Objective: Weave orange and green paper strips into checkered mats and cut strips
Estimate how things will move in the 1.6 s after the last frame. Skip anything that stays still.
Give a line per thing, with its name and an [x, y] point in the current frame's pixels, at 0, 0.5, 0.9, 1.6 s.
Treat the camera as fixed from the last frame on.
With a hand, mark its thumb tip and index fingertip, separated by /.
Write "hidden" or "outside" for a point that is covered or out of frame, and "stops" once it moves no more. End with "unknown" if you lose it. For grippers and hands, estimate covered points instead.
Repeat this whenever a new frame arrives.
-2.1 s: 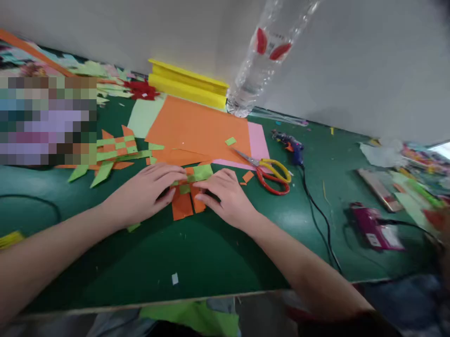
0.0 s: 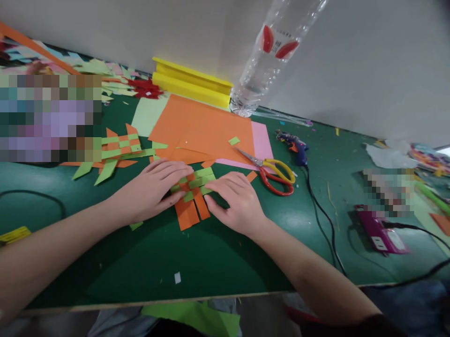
left hand: [185, 191]/[194, 176] [191, 221]/[205, 201] [194, 223]/[204, 202] [188, 212]/[197, 185]
right hand: [208, 195]/[205, 191] [215, 187]/[200, 177] [215, 188]/[199, 178] [212, 198]/[215, 206]

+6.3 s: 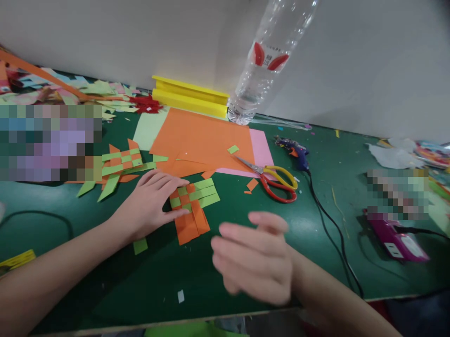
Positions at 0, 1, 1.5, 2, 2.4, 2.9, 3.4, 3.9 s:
orange and green woven paper mat with square ends: [188, 200] [190, 189] [188, 198] [187, 198] [187, 199] [186, 208] [187, 210] [186, 213]
left hand: [189, 210]/[186, 186] [174, 182]/[172, 168] [190, 206]/[192, 190] [191, 206]/[189, 195] [191, 208]/[190, 199] [188, 212]/[188, 215] [179, 230]/[190, 233] [181, 223]/[183, 223]
right hand: [215, 255]/[208, 256] [205, 209]/[209, 208] [213, 204]/[210, 206] [207, 209]/[207, 211] [207, 209]/[209, 212] [203, 220]/[199, 220] [207, 224]/[204, 221] [207, 218]/[205, 217]

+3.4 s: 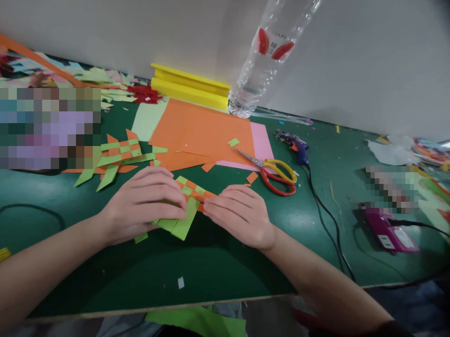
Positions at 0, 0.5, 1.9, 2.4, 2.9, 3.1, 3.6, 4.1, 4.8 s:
left hand: [180, 218]/[191, 222] [181, 211]/[184, 212] [192, 222]/[197, 197] [190, 216]/[194, 193] [192, 212]/[198, 193] [191, 212]/[197, 195] [188, 206]/[194, 198] [184, 199]/[195, 193] [188, 199]/[195, 193]
right hand: [208, 214]/[204, 211] [207, 208]/[205, 208] [205, 205]/[207, 198] [211, 202]/[210, 195] [206, 199]/[208, 191] [203, 197]/[207, 192] [206, 190]/[218, 201] [205, 204]/[203, 197] [200, 204]/[199, 197]

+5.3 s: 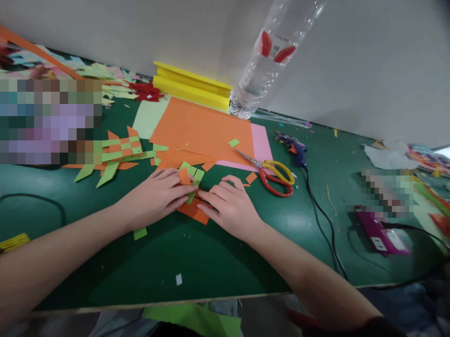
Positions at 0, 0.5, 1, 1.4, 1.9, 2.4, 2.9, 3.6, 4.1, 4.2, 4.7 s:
orange and green woven paper mat with square ends: [190, 195] [189, 194] [187, 194] [187, 194] [183, 188] stops
blue-purple hot glue gun: [295, 145] [295, 145] [295, 145] [295, 145] [295, 145] [295, 145] [295, 148] [243, 148] [224, 161] stops
left hand: [187, 196]/[196, 189] [186, 190]/[192, 181] [183, 184]/[185, 184] [181, 181]/[185, 179] [177, 177]/[179, 171] [175, 175]/[179, 174] [174, 174]/[178, 172] [174, 170]/[176, 166] stops
right hand: [200, 202]/[200, 195] [206, 192]/[204, 183] [196, 188]/[201, 175] [196, 193]/[194, 190] [259, 156]/[255, 151] [299, 159]/[304, 153] [301, 161]/[304, 158] [249, 164]/[251, 156] [234, 175]/[236, 158] [235, 175]/[235, 159] [238, 174]/[235, 158]

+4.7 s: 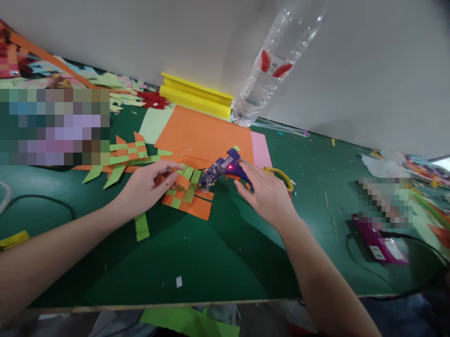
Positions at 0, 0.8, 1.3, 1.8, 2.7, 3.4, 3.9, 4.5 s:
blue-purple hot glue gun: [226, 168] [228, 166] [234, 163] [274, 149] [292, 155] stops
scissors with red and yellow handles: [269, 177] [269, 177] [269, 177] [269, 177] [269, 177] [265, 174] [235, 186] [246, 187]
left hand: [178, 175]/[182, 172] [177, 176]/[182, 172] [177, 176]/[181, 172] [174, 171]/[180, 170] [176, 177]/[182, 174] [178, 181]/[182, 181] stops
right hand: [238, 180]/[235, 165] [241, 179]/[238, 164] [244, 178]/[245, 160] [275, 166]/[282, 147] [291, 160]/[297, 156] [275, 188]/[276, 179] [252, 186]/[246, 180] [265, 186]/[250, 183]

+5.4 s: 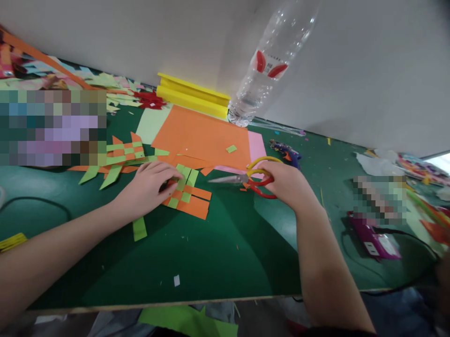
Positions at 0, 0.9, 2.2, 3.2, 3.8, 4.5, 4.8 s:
blue-purple hot glue gun: [289, 153] [289, 153] [289, 153] [288, 153] [288, 158] [241, 156] [225, 163]
scissors with red and yellow handles: [247, 178] [244, 167] [248, 168] stops
left hand: [175, 183]/[179, 183] [186, 204]/[183, 176] [187, 191]/[189, 172] [183, 192]/[183, 196] [179, 192]/[183, 194] [175, 186]/[182, 192] [174, 186]/[180, 192]
right hand: [265, 179]/[252, 174] [239, 175]/[234, 172] [198, 214]/[192, 183] [285, 160]/[298, 152] [295, 169]/[299, 164] [241, 173]/[254, 157] [231, 177]/[235, 162]

